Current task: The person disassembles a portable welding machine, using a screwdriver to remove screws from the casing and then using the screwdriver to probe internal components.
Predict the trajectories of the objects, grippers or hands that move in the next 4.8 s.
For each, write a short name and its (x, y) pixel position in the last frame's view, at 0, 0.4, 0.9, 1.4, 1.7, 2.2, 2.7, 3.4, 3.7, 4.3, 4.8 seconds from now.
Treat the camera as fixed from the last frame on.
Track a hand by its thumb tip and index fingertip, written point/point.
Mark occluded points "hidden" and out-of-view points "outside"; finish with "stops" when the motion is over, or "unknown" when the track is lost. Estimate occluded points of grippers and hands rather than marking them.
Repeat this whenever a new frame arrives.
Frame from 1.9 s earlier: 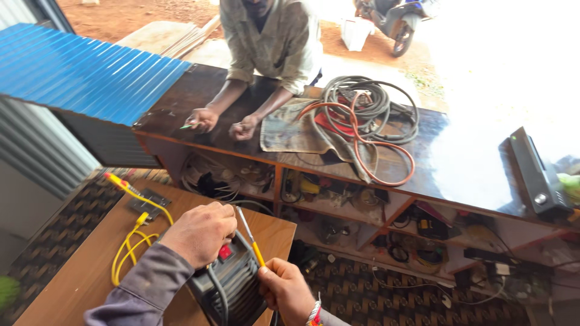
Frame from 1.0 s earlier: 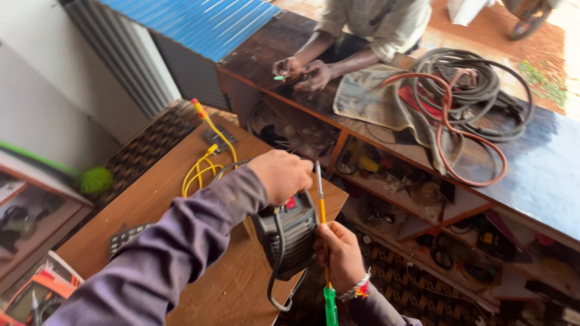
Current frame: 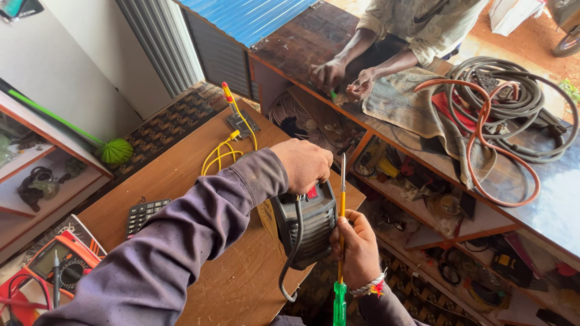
long yellow screwdriver with green handle: (342, 243) (340, 240) (339, 232) (337, 222) (337, 232) (338, 224) (339, 229) (345, 229) (350, 221) (344, 230) (324, 241)
yellow and black portable welding machine: (299, 214) (298, 213) (299, 210) (301, 210) (297, 208) (303, 207) (302, 209) (279, 204) (297, 195) (297, 192) (270, 199)
left hand: (310, 183)/(315, 183) (308, 183)/(315, 180) (308, 177)/(313, 173) (322, 167)/(317, 165) (318, 167)/(315, 165) (316, 168)/(317, 164) (317, 169)/(321, 165) (305, 186)/(302, 177) (222, 296)/(217, 288) (209, 286)/(192, 270) (266, 178)/(260, 154)
right hand: (343, 217)/(337, 217) (342, 215)/(334, 213) (340, 209)/(333, 207) (336, 206)/(329, 203) (335, 204)/(329, 204) (339, 205)/(332, 204) (342, 207)/(336, 205) (346, 210)/(341, 209) (351, 212)/(346, 217) (344, 205)/(338, 210) (326, 218)/(319, 231)

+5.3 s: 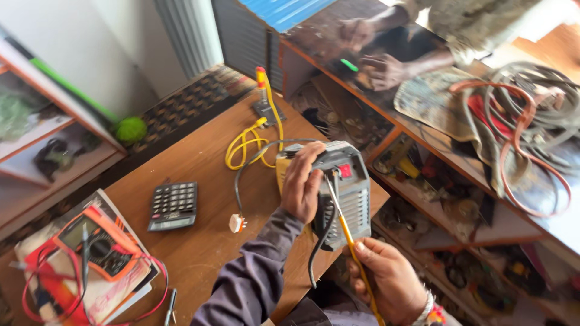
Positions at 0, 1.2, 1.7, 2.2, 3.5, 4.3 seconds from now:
long yellow screwdriver with green handle: (353, 249) (350, 253) (352, 249) hidden (351, 260) (352, 262)
left hand: (319, 169)/(321, 146) (325, 179)/(325, 155) (324, 175)/(319, 148) (320, 176)/(320, 151) (323, 176)/(321, 153) (325, 184)/(325, 159)
right hand: (358, 245)/(346, 252) (360, 258)/(340, 242) (375, 300)/(360, 305) unknown

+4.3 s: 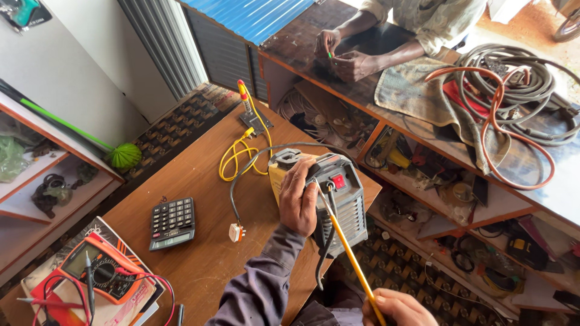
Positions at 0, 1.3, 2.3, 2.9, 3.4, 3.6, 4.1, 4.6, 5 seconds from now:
long yellow screwdriver with green handle: (352, 256) (358, 246) (352, 239) (348, 238) (350, 240) (350, 240) (353, 241) stops
right hand: (378, 294)/(377, 288) (370, 283)/(373, 274) (369, 266)/(364, 271) (366, 259)/(352, 268) (353, 255)/(351, 266) (359, 254)/(353, 264) (362, 248)/(351, 257) (344, 246)/(345, 249) (356, 246)/(349, 255)

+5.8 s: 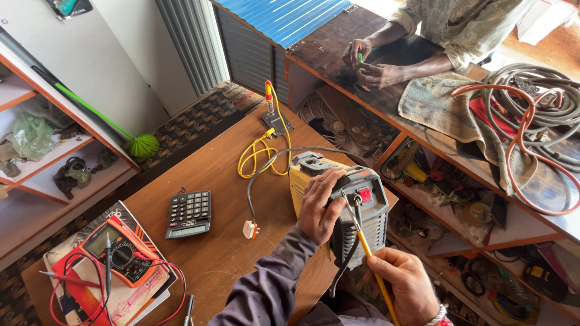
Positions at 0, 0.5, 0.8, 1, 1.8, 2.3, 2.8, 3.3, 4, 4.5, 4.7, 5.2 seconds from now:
left hand: (341, 199)/(340, 171) (342, 198)/(340, 170) (340, 197)/(338, 169) (341, 198)/(339, 170) (337, 197)/(337, 170) (331, 183)/(330, 158) (334, 187)/(332, 162) (333, 187)/(331, 160) (333, 188)/(331, 161) (333, 189)/(331, 162) stops
right hand: (371, 257)/(365, 263) (376, 251)/(363, 260) (369, 252)/(364, 257) (363, 252)/(363, 257) (368, 246)/(360, 252) (353, 238)/(357, 241) (367, 239)/(354, 249) (355, 237)/(352, 243) (356, 239)/(352, 249) (357, 240)/(351, 248) (364, 239)/(348, 252) (363, 238)/(346, 254)

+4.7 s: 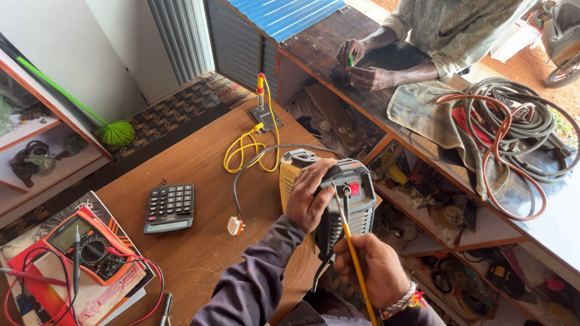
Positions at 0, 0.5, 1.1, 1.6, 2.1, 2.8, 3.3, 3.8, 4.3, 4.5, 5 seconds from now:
long yellow screwdriver with green handle: (353, 254) (354, 257) (354, 254) (352, 255) (354, 263) (385, 250) (384, 254) (373, 256) (345, 267) (339, 262) (335, 275)
yellow and black portable welding machine: (330, 201) (330, 201) (331, 201) (332, 204) (337, 207) (337, 211) (342, 214) (344, 203) (340, 202) stops
left hand: (331, 188)/(330, 161) (331, 190)/(331, 162) (331, 191)/(331, 162) (330, 195)/(330, 167) (331, 197)/(339, 185) (328, 189)/(333, 187) (330, 195)/(340, 192) (330, 184)/(335, 180) (322, 178)/(331, 174) (320, 182)/(331, 178) (326, 189)/(330, 182)
right hand: (355, 237)/(339, 249) (354, 236)/(337, 251) (356, 238)/(341, 249) (353, 241)/(340, 251) (345, 244)/(344, 253) (369, 217)/(369, 217) (362, 222)/(366, 222) (365, 299)/(367, 291) (366, 323)/(358, 303) (356, 324)/(355, 303) (354, 317)/(339, 311)

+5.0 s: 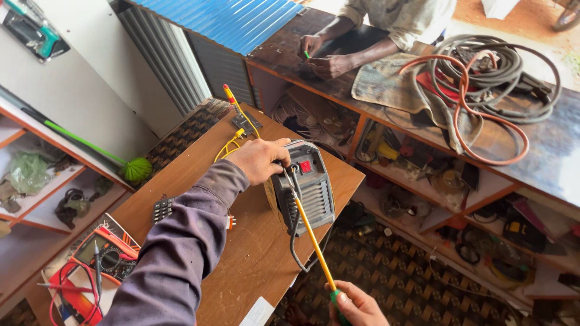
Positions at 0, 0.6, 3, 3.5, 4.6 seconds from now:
long yellow screwdriver with green handle: (320, 255) (329, 268) (333, 249) (336, 262) (381, 255)
left hand: (281, 171)/(285, 165) (286, 172)/(291, 167) (286, 172)/(293, 168) (285, 172)/(294, 172) (286, 178)/(286, 173)
right hand: (340, 292)/(329, 289) (348, 298)/(333, 297) (357, 304)/(370, 296) (363, 320)/(364, 309) (374, 295)/(377, 295)

